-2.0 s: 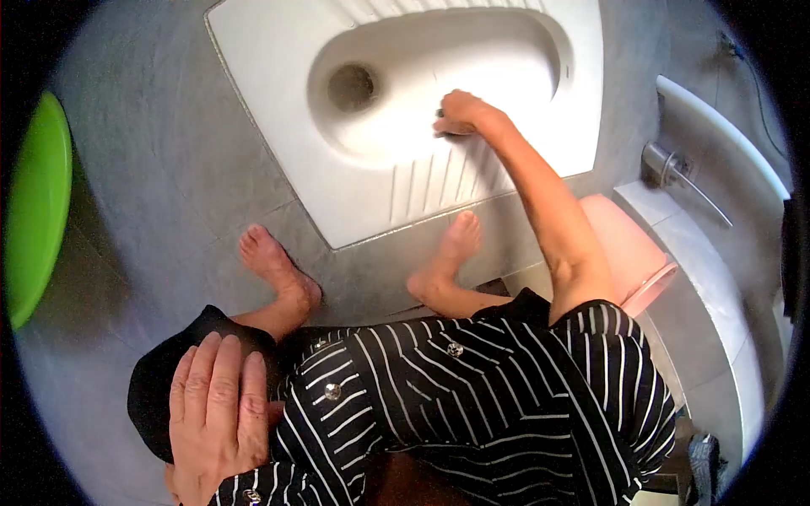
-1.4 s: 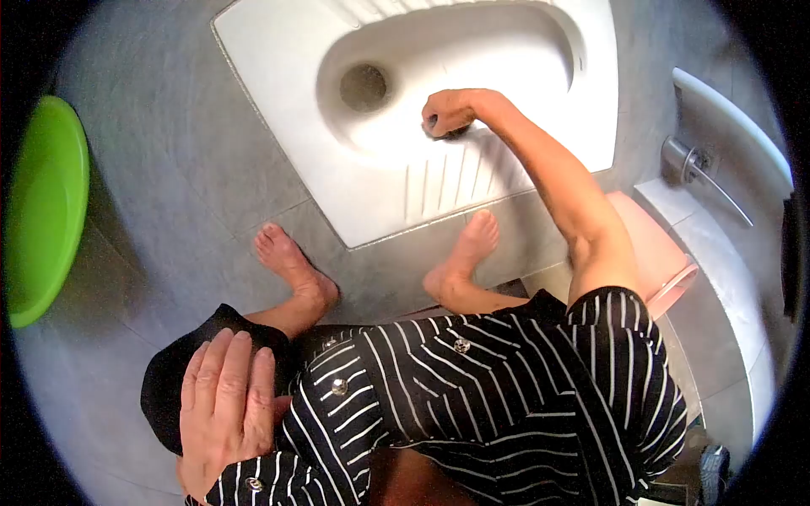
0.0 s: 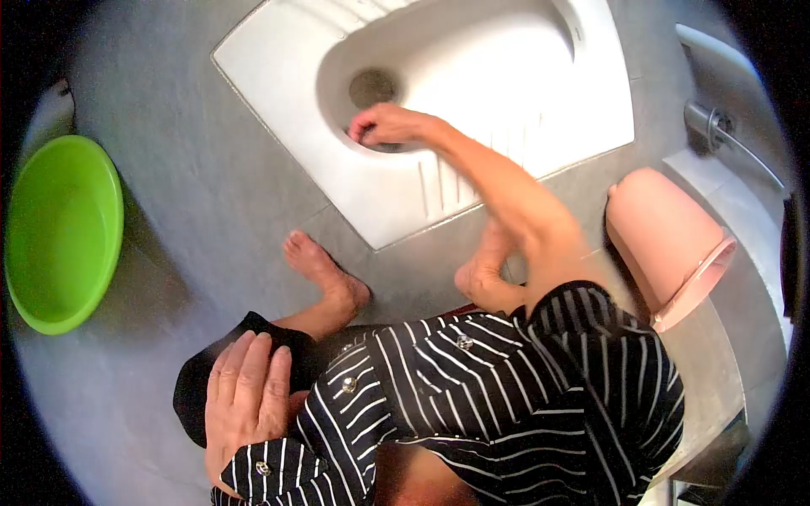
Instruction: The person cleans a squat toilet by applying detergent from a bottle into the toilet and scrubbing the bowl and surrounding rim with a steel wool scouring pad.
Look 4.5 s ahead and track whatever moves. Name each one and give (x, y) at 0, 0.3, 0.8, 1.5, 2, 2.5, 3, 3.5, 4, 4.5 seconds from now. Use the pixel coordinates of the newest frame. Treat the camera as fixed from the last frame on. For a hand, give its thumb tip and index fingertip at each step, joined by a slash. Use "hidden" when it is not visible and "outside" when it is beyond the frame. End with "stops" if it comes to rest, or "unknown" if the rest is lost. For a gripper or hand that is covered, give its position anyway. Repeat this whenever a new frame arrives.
steel wool scouring pad: (377, 142) (345, 105) (349, 113) (371, 81) (365, 132) (348, 135) (333, 104) (348, 51) (459, 3) outside
left hand: (295, 395)/(280, 348) (300, 399)/(285, 354) (301, 401)/(290, 357) (291, 398)/(281, 354) (290, 404)/(274, 357) (292, 403)/(277, 360) (295, 406)/(284, 365) (299, 418)/(290, 378) (299, 420)/(284, 381) (309, 412)/(290, 365)
right hand: (369, 147)/(353, 140) (332, 103)/(329, 89) (338, 112)/(329, 105) (373, 100)/(375, 97) (376, 138)/(359, 127) (350, 150)/(344, 122) (325, 108)/(337, 97) (346, 41)/(350, 40) (458, 1)/outside outside

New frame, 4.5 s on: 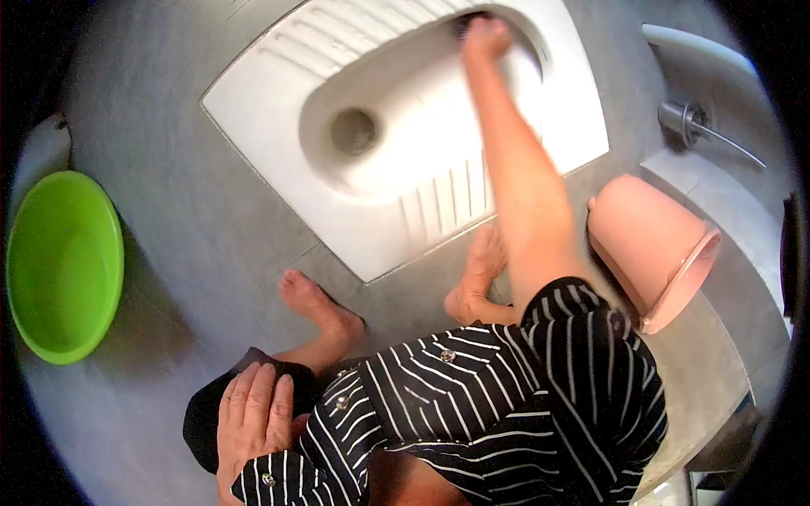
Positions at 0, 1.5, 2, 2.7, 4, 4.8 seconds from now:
steel wool scouring pad: (473, 24) (334, 109) (348, 97) (349, 128) (367, 161) (358, 130)
left hand: (299, 420)/(282, 378) (293, 417)/(260, 423) (280, 415)/(257, 395) (279, 419)/(257, 386) (279, 421)/(259, 384) (280, 410)/(258, 381)
right hand: (478, 20)/(477, 21) (338, 115)/(339, 111) (362, 109)/(357, 102) (352, 140)/(350, 136) (389, 163)/(373, 158) (356, 149)/(360, 150)

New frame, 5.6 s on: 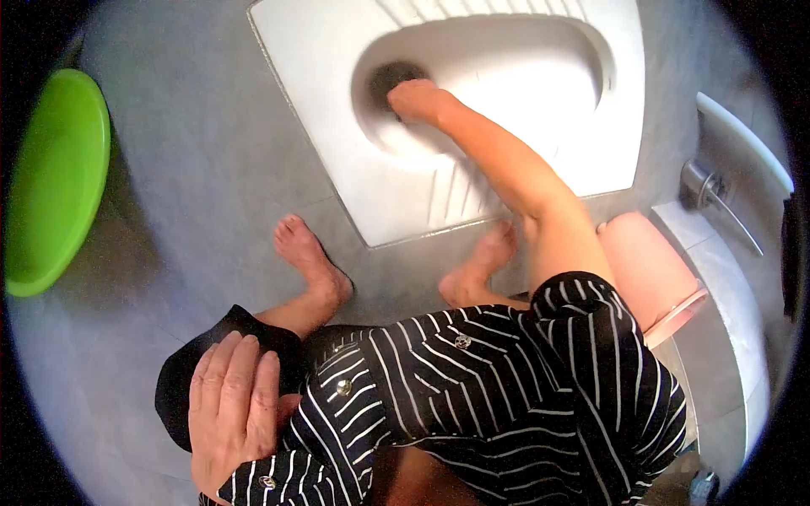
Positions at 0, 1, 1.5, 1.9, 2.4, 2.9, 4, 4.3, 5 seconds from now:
steel wool scouring pad: (399, 99) (386, 114) (397, 77) (407, 127) (399, 116) (398, 110) (411, 89) (429, 43) (367, 99)
left hand: (286, 401)/(267, 359) (298, 399)/(276, 355) (284, 406)/(269, 369) (274, 399)/(254, 362) (266, 400)/(259, 355) (274, 397)/(259, 359) (288, 405)/(272, 361) (289, 403)/(273, 361) (295, 406)/(281, 362)
right hand: (397, 110)/(402, 109) (394, 124)/(392, 120) (409, 102)/(409, 98) (410, 134)/(408, 132) (400, 125)/(402, 121) (401, 116)/(403, 115) (423, 113)/(413, 110) (434, 59)/(421, 47) (366, 85)/(362, 83)

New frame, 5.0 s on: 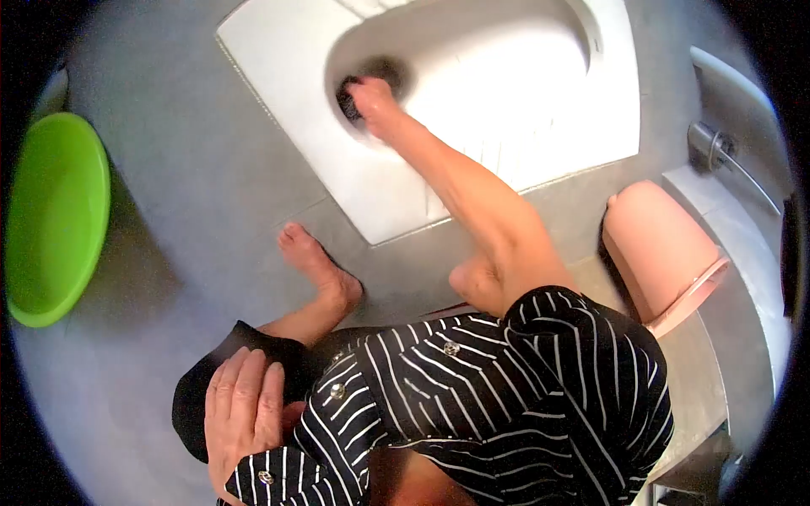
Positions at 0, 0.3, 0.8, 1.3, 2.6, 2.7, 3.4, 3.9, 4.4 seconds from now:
steel wool scouring pad: (351, 100) (379, 59) (359, 92) (342, 95) (367, 82) (369, 81) (345, 112) (328, 95) (350, 123)
right hand: (347, 86)/(344, 85) (386, 47)/(377, 41) (360, 105)/(357, 104) (331, 95)/(324, 81) (379, 90)/(367, 80) (367, 98)/(364, 94) (349, 128)/(343, 113) (325, 101)/(330, 79) (339, 117)/(336, 109)

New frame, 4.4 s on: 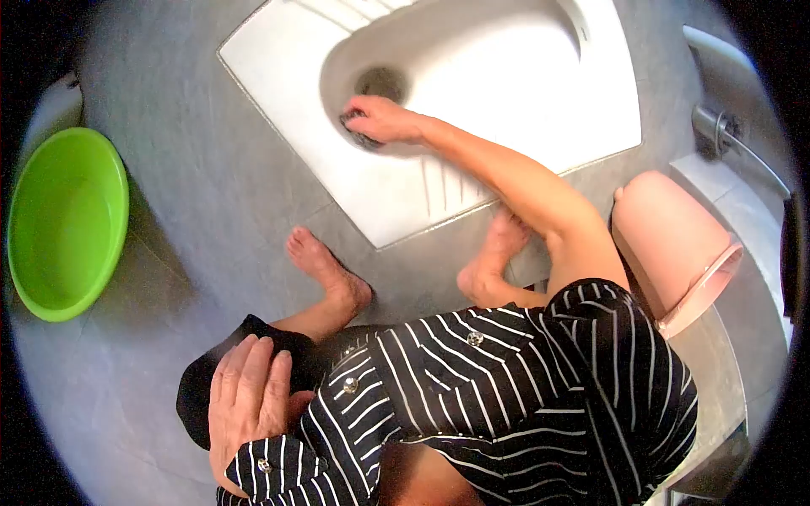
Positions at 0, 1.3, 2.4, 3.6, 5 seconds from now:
steel wool scouring pad: (361, 130) (413, 79) (410, 89) (466, 70) (483, 67)
right hand: (350, 124)/(347, 118) (429, 95)/(412, 83) (424, 106)/(416, 102) (454, 55)/(450, 53) (475, 52)/(474, 51)

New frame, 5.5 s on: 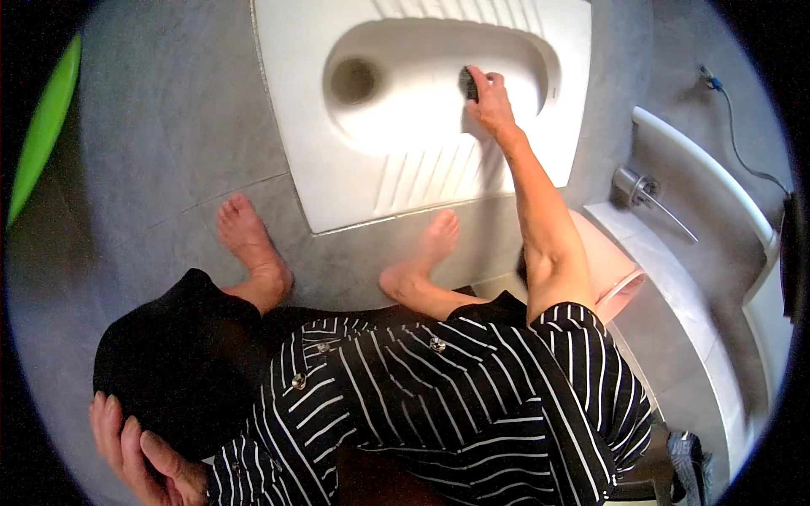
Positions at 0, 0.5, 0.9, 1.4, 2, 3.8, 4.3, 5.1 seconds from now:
steel wool scouring pad: (470, 85) (449, 76) (405, 88) hidden hidden (389, 48) (360, 75) (352, 59)
left hand: (136, 431)/(121, 407) (139, 434)/(127, 411) (146, 435)/(133, 412) (149, 439)/(138, 416) (149, 437)/(135, 413) (163, 443)/(147, 422) (165, 442)/(147, 418) (161, 428)/(141, 404)
right hand: (470, 101)/(474, 68) (446, 87)/(440, 82) (406, 104)/(403, 100) (402, 98)/(399, 91) (412, 97)/(406, 92) (381, 73)/(392, 58) (358, 86)/(361, 75) (350, 65)/(355, 59)

